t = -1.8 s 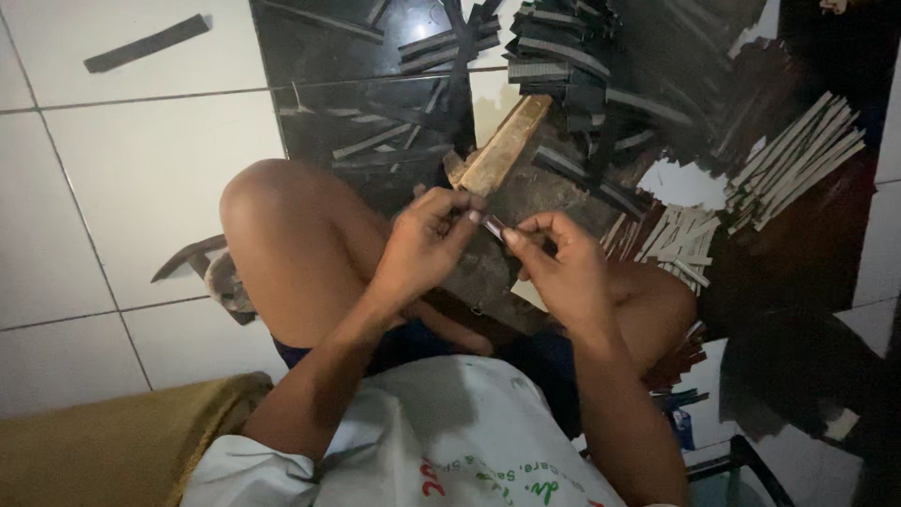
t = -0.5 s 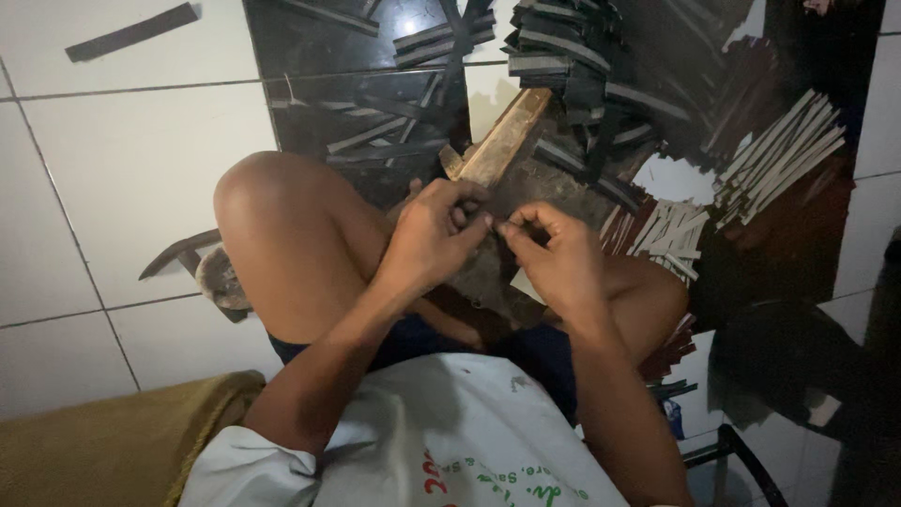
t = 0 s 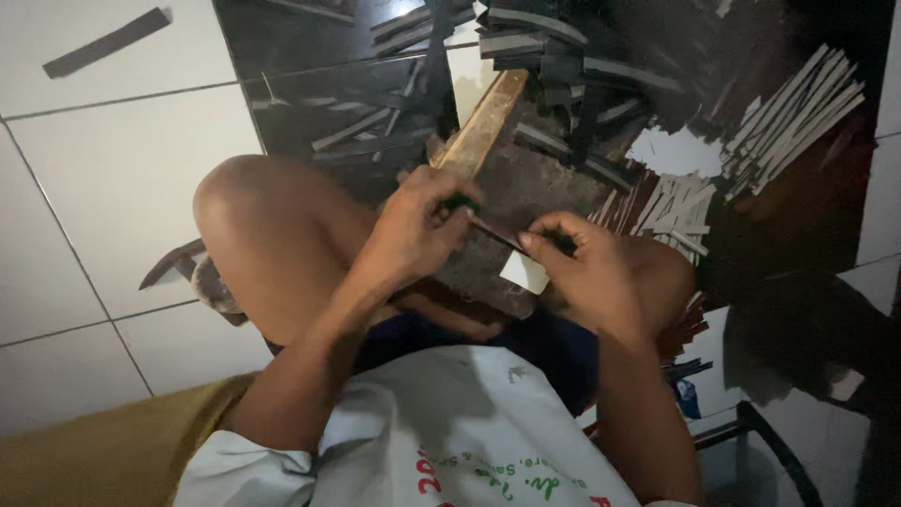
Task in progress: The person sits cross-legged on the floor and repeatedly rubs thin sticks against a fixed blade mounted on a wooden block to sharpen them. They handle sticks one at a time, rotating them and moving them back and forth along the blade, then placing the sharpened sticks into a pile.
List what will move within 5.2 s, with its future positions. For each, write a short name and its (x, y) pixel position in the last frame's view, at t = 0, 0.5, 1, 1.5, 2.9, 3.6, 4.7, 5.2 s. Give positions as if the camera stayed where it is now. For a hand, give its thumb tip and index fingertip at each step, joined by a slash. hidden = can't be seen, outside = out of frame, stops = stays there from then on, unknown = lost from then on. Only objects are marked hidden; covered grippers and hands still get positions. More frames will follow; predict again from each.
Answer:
reddish-brown strip: (493, 230) (496, 232) (499, 234) (481, 218) (498, 235) (497, 236) (501, 239) (560, 313)
left hand: (467, 215)/(476, 198) (489, 299)/(484, 227) (498, 301)/(503, 235) (476, 260)/(489, 224) (507, 288)/(522, 246) (533, 316)/(544, 258) (512, 308)/(541, 266) (550, 331)/(561, 298)
right hand: (524, 240)/(525, 232) (518, 239)/(528, 232) (522, 237)/(533, 217) (496, 224)/(512, 207) (552, 263)/(554, 251) (554, 265)/(562, 258) (558, 274)/(573, 253) (573, 320)/(581, 304)

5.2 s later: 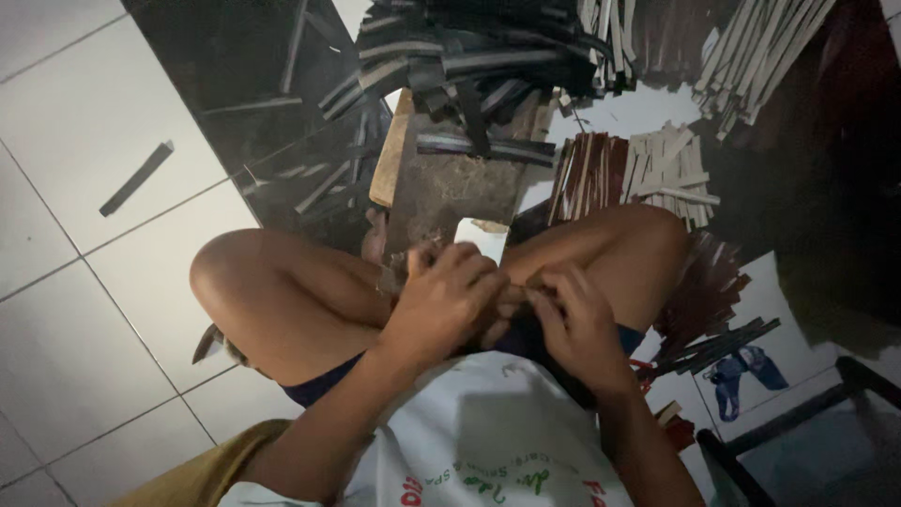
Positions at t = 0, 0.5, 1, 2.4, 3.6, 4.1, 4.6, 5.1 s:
reddish-brown strip: (512, 293) (551, 321) (738, 317) hidden hidden hidden hidden hidden
reddish-brown strip: hidden hidden hidden (596, 146) (424, 204) (439, 207) stops
left hand: (501, 312)/(501, 278) (493, 313)/(490, 300) (479, 97)/(477, 58) (407, 207)/(397, 182) (398, 198)/(395, 181) (406, 199)/(401, 183) (406, 219)/(424, 204) (426, 245)/(429, 210)
right hand: (532, 297)/(537, 280) (597, 338)/(596, 331) (741, 346)/(739, 348) (587, 132)/(598, 130) (450, 207)/(463, 202) (473, 205)/(493, 193) (481, 215)/(498, 202) (474, 215)/(490, 201)

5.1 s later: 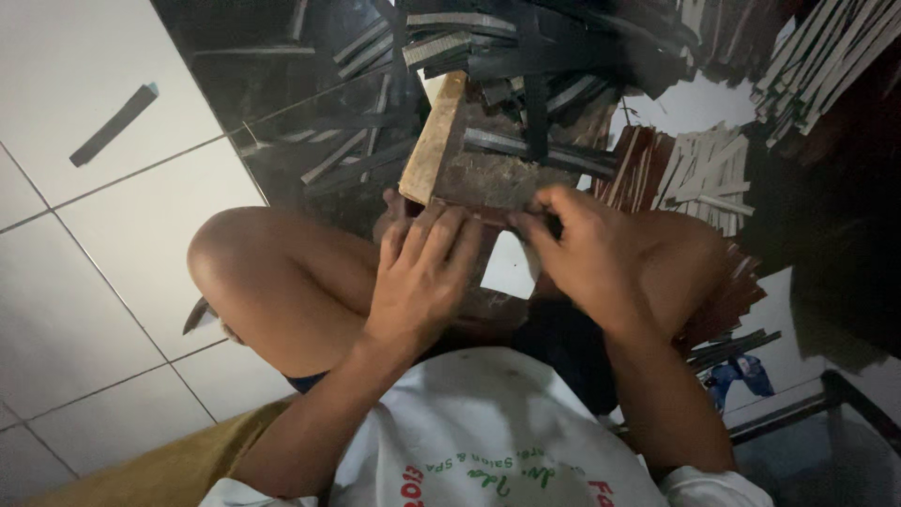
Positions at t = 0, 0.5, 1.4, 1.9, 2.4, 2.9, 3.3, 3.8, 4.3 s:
reddish-brown strip: (486, 214) (481, 214) (482, 217) (488, 221) (485, 220) (489, 219) (500, 230) (540, 266) (628, 325)
left hand: (464, 254)/(473, 217) (472, 261)/(477, 213) (526, 284)/(524, 225) (522, 284)/(523, 229) (503, 274)/(522, 226) (503, 266)/(522, 235) (543, 285)/(536, 277) (549, 288)/(546, 287) (557, 263)/(547, 228)
right hand: (518, 222)/(537, 208) (542, 226)/(558, 210) (548, 227)/(561, 208) (572, 249)/(580, 222) (542, 261)/(548, 238) (553, 241)/(566, 210) (572, 292)/(564, 282) (575, 336)/(570, 333) (646, 354)/(644, 347)

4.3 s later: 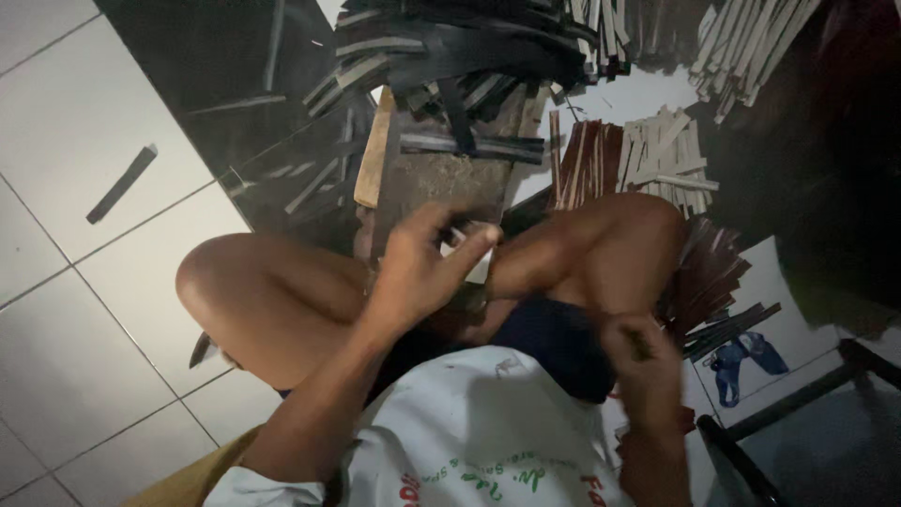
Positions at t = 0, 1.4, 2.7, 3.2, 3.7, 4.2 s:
reddish-brown strip: hidden (584, 135) (422, 205) (410, 205) (418, 208) (444, 211)
left hand: (491, 237)/(479, 209) (462, 118)/(438, 86) (388, 208)/(382, 195) (381, 205)/(381, 192) (397, 201)/(386, 194) (395, 224)/(408, 197)
right hand: (615, 327)/(613, 322) (562, 123)/(569, 131) (452, 208)/(458, 202) (437, 205)/(447, 201) (437, 205)/(451, 197) (483, 213)/(495, 206)

